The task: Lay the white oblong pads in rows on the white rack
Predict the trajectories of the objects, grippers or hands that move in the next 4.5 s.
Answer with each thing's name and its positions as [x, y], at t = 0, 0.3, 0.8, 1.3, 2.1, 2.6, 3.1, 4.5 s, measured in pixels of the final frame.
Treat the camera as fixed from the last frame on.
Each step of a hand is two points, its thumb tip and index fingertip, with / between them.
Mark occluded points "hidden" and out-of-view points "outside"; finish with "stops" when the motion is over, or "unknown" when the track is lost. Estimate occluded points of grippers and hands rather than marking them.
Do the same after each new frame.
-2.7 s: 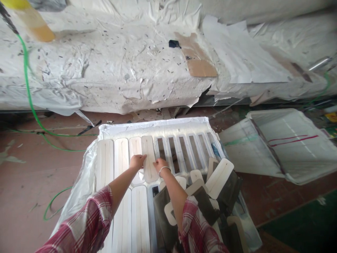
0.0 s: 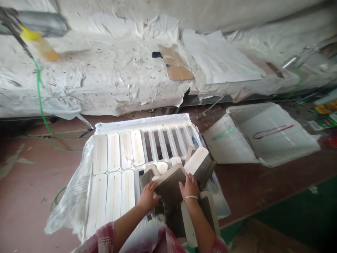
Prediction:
white oblong pad with grey fabric: [170, 180] [168, 180] [160, 159] [154, 143] [149, 146] [148, 146] [148, 146] [149, 142]
white oblong pad with grey fabric: [196, 161] [196, 161] [196, 161] [196, 161] [196, 161] [196, 161] [196, 161] [157, 140]
left hand: [158, 196]/[156, 183] [159, 198]/[158, 195] [132, 152]/[134, 154] [147, 153]/[148, 151] [146, 142]/[144, 147] [144, 145]/[141, 143] [145, 151]/[144, 140] [151, 139]/[152, 138]
right hand: [181, 182]/[185, 173] [175, 184]/[163, 177] unknown

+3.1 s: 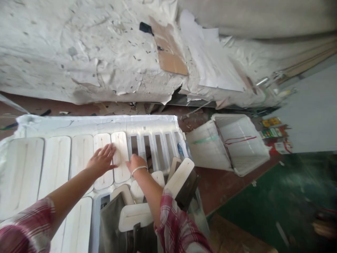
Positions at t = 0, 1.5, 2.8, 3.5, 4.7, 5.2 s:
white oblong pad with grey fabric: [179, 178] [136, 152] [141, 152] stops
white oblong pad with grey fabric: [174, 167] [174, 167] [175, 180] [173, 177] [158, 157] [151, 151]
left hand: [116, 165]/[115, 148] [126, 149]/[127, 148] [138, 172]/[138, 160] [163, 184]/[159, 177] [150, 149]/[147, 137] [146, 149]/[145, 146]

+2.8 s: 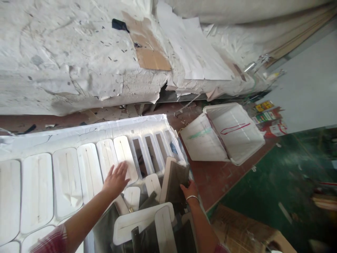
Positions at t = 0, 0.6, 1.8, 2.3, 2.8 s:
white oblong pad with grey fabric: [170, 180] [167, 178] [147, 161] [140, 155] [141, 158]
left hand: [129, 179]/[128, 166] [154, 187]/[151, 180] [135, 154]/[131, 141] [133, 154]/[132, 151] [133, 157]/[133, 153]
right hand: [183, 183]/[187, 179] [184, 177]/[188, 172] unknown

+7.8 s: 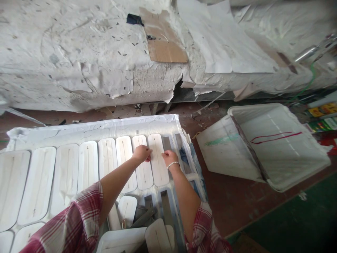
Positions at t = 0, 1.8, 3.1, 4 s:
white oblong pad with grey fabric: [158, 237] [158, 237] [195, 157] [172, 155]
left hand: [151, 151]/[150, 156] [146, 183]/[147, 164] [148, 209]/[145, 194] [167, 158]/[167, 153]
right hand: [161, 153]/[161, 154] [168, 183]/[169, 185] [188, 159]/[206, 147] [175, 152]/[177, 147]

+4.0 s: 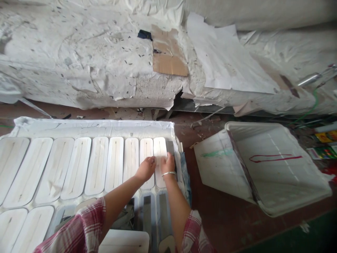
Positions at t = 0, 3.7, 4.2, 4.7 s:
white oblong pad with grey fabric: [167, 245] [193, 179] [191, 162] [179, 151]
left hand: [155, 162]/[156, 158] [175, 173]/[168, 168] [177, 166]/[172, 158] [173, 152]/[174, 158]
right hand: [164, 158]/[167, 153] [193, 172]/[188, 167] [194, 157]/[192, 154] unknown

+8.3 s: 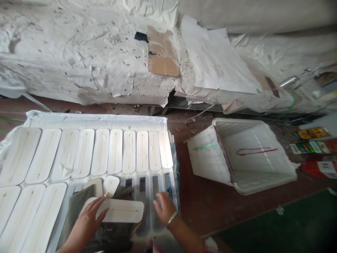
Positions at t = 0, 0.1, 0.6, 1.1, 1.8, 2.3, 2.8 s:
white oblong pad with grey fabric: [115, 210] [112, 209] [99, 211] [195, 200] [170, 196] stops
left hand: [108, 208]/[106, 196] [105, 215]/[106, 203] [85, 209]/[84, 197] [128, 218]/[128, 202] [167, 201]/[166, 201] [168, 198]/[168, 185] [157, 203]/[159, 188]
right hand: [156, 200]/[156, 194] [143, 225]/[146, 210] [120, 224]/[121, 196] [183, 220]/[203, 208] unknown

